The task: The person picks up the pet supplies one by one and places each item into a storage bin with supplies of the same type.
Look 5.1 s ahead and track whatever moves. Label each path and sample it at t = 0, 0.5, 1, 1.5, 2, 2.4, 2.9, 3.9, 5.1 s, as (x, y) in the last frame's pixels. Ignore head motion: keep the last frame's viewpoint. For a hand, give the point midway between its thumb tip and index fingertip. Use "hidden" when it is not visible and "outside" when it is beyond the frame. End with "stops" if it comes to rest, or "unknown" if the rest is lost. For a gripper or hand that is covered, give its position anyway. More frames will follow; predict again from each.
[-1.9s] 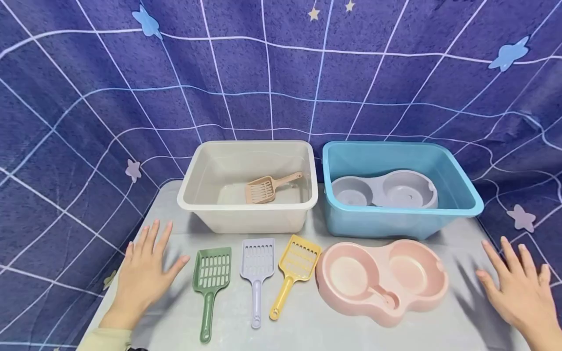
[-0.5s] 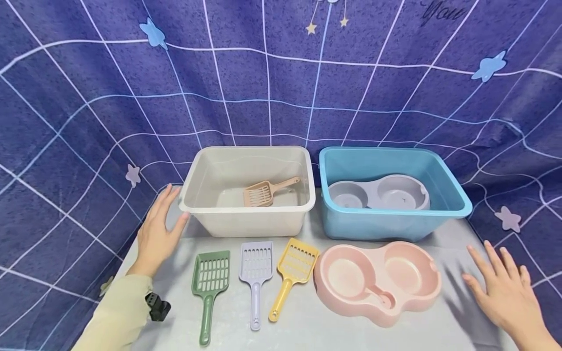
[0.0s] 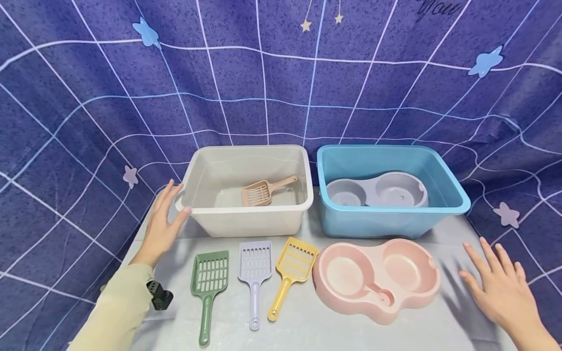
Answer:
right hand: (457, 254) (453, 255) (449, 254) (443, 257) (418, 259) (385, 262) (346, 270) (295, 279) (288, 292)

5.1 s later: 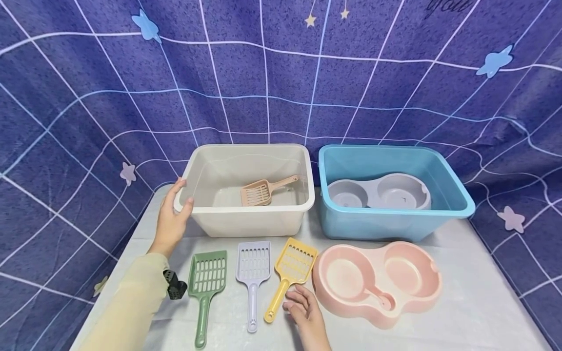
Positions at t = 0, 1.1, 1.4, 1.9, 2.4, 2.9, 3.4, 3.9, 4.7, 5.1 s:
yellow litter scoop: (291, 271) (292, 272) (292, 273) (291, 272) (290, 268) (297, 263) (299, 258) (299, 247) (294, 224) (290, 214)
right hand: (288, 295) (279, 294) (280, 295) (280, 296) (278, 296) (286, 293) (290, 290) (291, 279) (288, 256) (285, 246)

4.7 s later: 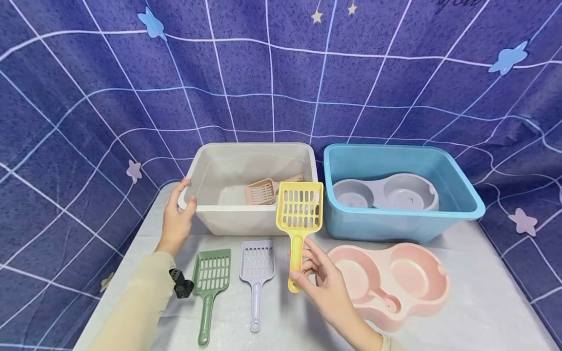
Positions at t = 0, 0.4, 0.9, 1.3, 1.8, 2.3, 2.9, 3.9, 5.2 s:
yellow litter scoop: (299, 223) (294, 213) (293, 190) (292, 172) (291, 162) (289, 157) (288, 157) (288, 159) (230, 204)
right hand: (292, 256) (289, 246) (288, 219) (288, 200) (285, 187) (284, 180) (284, 180) (283, 182) (284, 188)

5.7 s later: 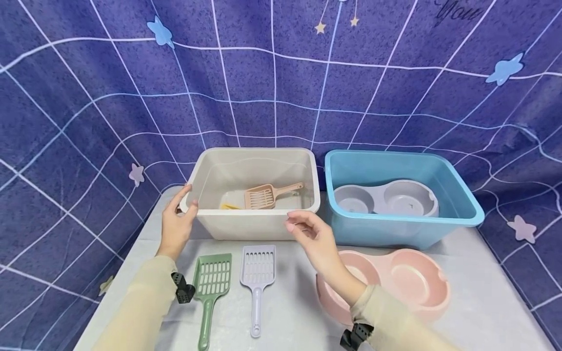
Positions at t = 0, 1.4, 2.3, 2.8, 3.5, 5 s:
left hand: (187, 193) (186, 193) (186, 203) (185, 204) (182, 203) (180, 204)
right hand: (281, 221) (268, 275) (264, 284) (262, 289) (260, 303) (252, 314)

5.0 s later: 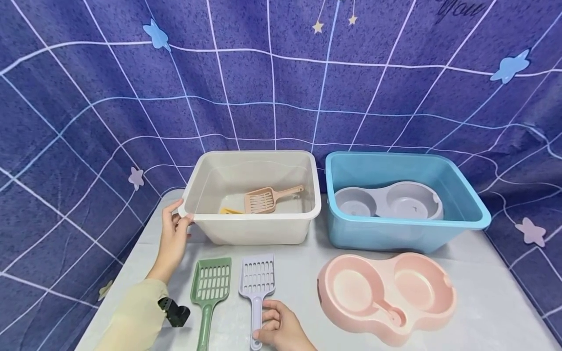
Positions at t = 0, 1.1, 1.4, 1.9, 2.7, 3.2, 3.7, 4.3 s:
lavender litter scoop: (257, 290) (263, 286) (266, 284) (268, 282) (266, 273) (266, 264) (267, 254) (272, 238)
right hand: (252, 320) (258, 316) (262, 315) (264, 313) (264, 312) (262, 305) (262, 295) (268, 279)

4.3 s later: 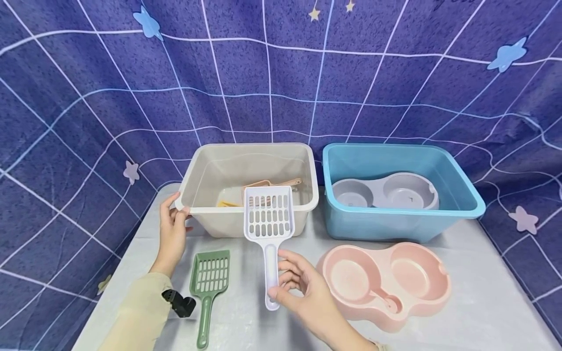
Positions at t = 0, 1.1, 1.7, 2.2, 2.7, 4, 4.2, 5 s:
lavender litter scoop: (270, 231) (281, 202) (283, 192) (286, 179) (287, 172) (282, 160) stops
right hand: (266, 271) (276, 240) (279, 227) (284, 214) (286, 205) (278, 188) (280, 185) (283, 182)

